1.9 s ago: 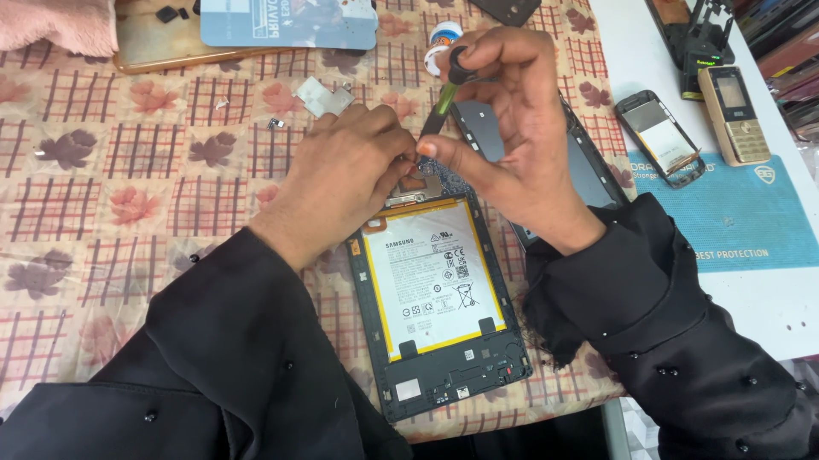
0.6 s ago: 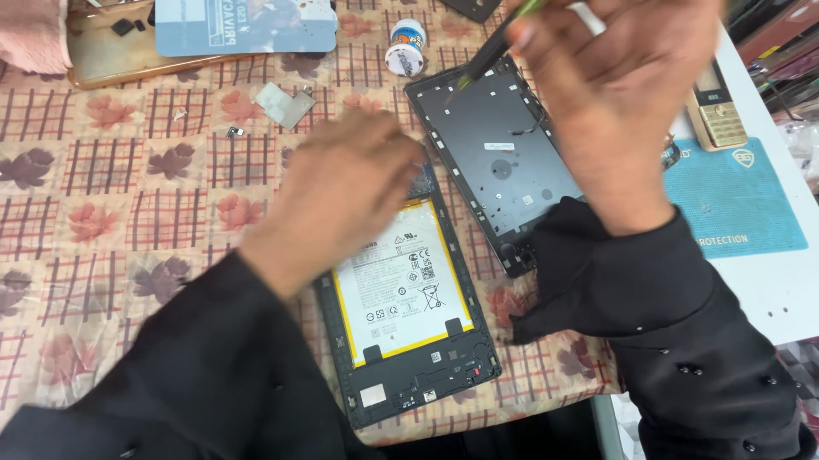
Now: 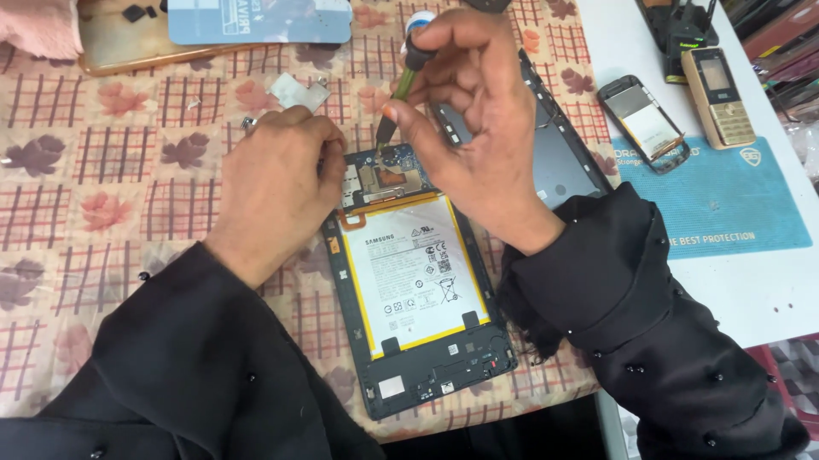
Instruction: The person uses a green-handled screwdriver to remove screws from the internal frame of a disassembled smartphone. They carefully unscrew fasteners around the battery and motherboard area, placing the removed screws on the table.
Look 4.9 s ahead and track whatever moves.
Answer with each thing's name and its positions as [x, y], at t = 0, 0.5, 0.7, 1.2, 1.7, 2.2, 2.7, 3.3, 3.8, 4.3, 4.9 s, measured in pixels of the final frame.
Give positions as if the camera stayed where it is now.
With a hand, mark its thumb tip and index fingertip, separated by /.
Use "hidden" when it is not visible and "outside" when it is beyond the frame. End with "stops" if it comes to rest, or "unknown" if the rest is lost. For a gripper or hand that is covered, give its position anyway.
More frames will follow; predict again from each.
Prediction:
green-handled screwdriver: [401, 92] [389, 91] [389, 91] [386, 97] [376, 103] [371, 105] [379, 98] [380, 104] [373, 105] [385, 93] [410, 71]
left hand: [335, 151]/[331, 153] [339, 155]/[334, 155] [339, 156]/[334, 156] [340, 158]/[335, 155] [341, 157]/[334, 154] [344, 159]/[336, 155] [344, 161]/[341, 155] [357, 172]/[353, 161] [351, 162]/[351, 149] [353, 166]/[354, 157] [346, 173]/[351, 162]
right hand: [392, 107]/[431, 49] [383, 102]/[425, 49] [382, 100]/[420, 49] [380, 103]/[418, 53] [358, 109]/[391, 54] [360, 131]/[388, 59] [372, 123]/[397, 57] [378, 120]/[410, 63] [368, 126]/[392, 67] [377, 131]/[400, 40] [414, 94]/[462, 5]

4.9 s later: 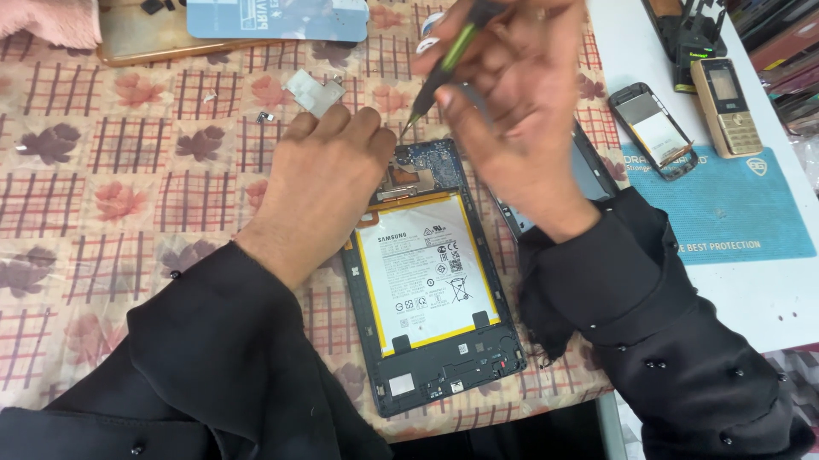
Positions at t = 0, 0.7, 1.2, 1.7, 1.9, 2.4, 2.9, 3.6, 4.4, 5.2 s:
green-handled screwdriver: [443, 68] [600, 7] outside [523, 38] [439, 98] [438, 127] [420, 126] [400, 92] [407, 89] [393, 96]
left hand: [368, 168]/[374, 157] [390, 164]/[378, 160] [519, 185]/[524, 166] [385, 131]/[381, 125] [355, 135]/[350, 134] [360, 153]/[355, 158] [330, 152]/[334, 153] [326, 161]/[335, 161] [327, 161]/[336, 159] [348, 163]/[352, 158]
right hand: [444, 91]/[502, 3] [650, 11]/outside outside [504, 72]/outside [430, 128]/[478, 51] [424, 150]/[472, 82] [408, 148]/[454, 82] [387, 111]/[427, 44] [390, 102]/[438, 33] [377, 125]/[404, 44]

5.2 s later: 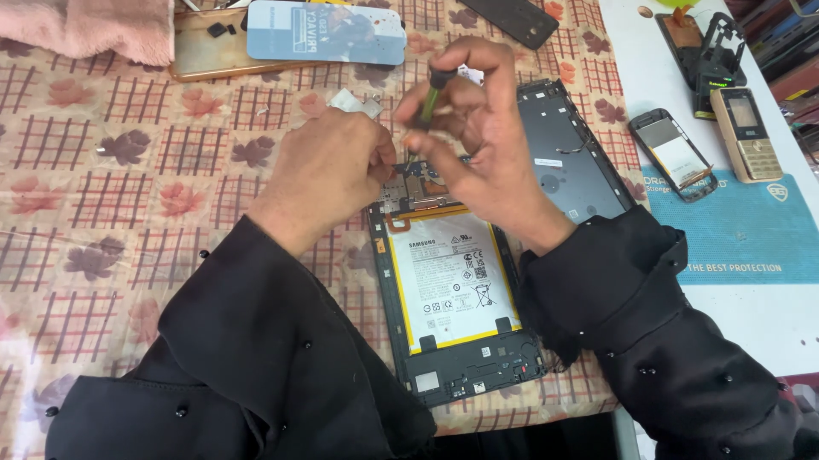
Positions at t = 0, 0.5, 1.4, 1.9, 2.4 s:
right hand: [409, 139]/[440, 67] [410, 132]/[443, 69] [418, 142]/[443, 68] [415, 139]/[446, 68] [416, 151]/[456, 73]

